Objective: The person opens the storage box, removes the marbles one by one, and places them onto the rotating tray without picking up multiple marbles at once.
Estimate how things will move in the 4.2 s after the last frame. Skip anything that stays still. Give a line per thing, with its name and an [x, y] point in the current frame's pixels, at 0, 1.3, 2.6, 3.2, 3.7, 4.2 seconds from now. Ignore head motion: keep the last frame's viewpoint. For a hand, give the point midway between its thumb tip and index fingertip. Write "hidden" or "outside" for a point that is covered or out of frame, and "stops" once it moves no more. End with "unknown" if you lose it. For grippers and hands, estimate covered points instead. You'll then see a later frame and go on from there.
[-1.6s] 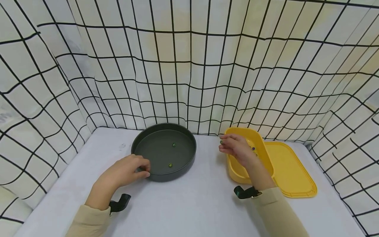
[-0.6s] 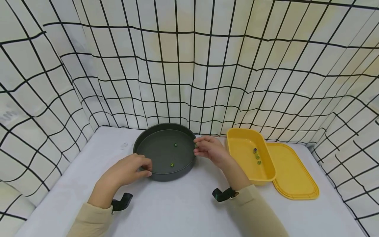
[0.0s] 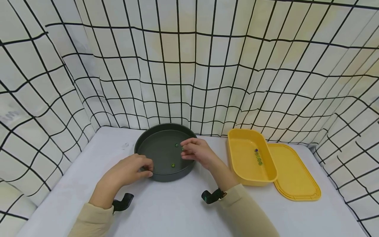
dark green glass marble: [183, 149] hidden [163, 158] stops
right hand: [175, 146] [160, 162] [206, 143] [233, 140] [237, 147] [240, 156]

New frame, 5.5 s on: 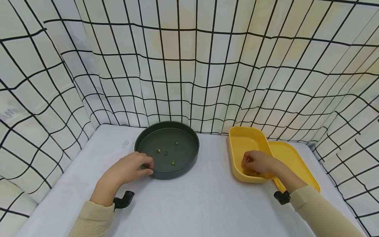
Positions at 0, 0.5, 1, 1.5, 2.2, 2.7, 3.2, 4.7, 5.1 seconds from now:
blue glass marble: hidden hidden [228, 145] [209, 148] [187, 153] [173, 155] [167, 160] hidden [180, 134]
right hand: [236, 165] [232, 148] [220, 143] [202, 145] [181, 150] [166, 151] [160, 157] [177, 152] [203, 146]

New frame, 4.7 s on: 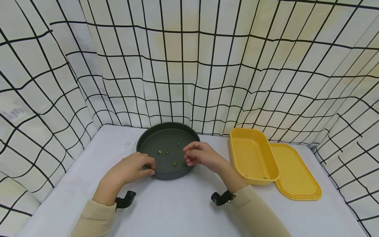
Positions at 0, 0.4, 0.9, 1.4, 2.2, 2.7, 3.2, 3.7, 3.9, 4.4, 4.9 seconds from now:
right hand: [179, 152] [205, 147] [231, 150] [241, 154] [241, 170] [236, 173] [230, 169] [231, 169] [230, 169] [232, 167] [232, 155]

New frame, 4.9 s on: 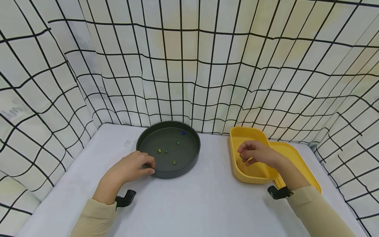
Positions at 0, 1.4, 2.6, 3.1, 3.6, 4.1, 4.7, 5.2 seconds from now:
green glass marble: [241, 155] [206, 150] [175, 155] [172, 158] hidden hidden hidden [172, 140]
right hand: [232, 153] [198, 147] [168, 151] [165, 157] [165, 160] [178, 148] [216, 142] [233, 149]

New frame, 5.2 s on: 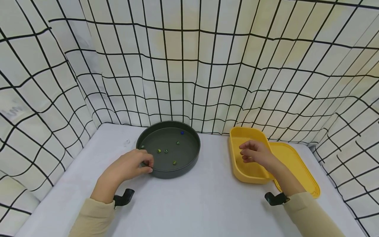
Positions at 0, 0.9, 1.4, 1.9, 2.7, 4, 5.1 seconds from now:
clear greenish glass marble: [236, 161] [236, 161] [236, 161] hidden hidden [230, 148] [190, 152]
right hand: [233, 150] [231, 159] [228, 161] [227, 162] [228, 162] [222, 146] [184, 149]

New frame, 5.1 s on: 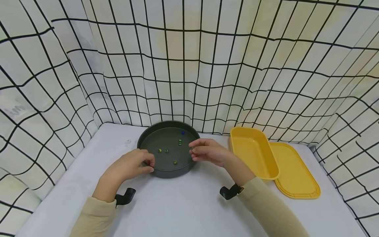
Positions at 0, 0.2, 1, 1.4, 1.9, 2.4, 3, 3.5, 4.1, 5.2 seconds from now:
clear greenish glass marble: [191, 151] [184, 153] [173, 156] hidden hidden hidden hidden hidden hidden hidden
right hand: [184, 149] [178, 149] [166, 153] [163, 160] [161, 165] [170, 153] [208, 147] [229, 150] [235, 159] [233, 170]

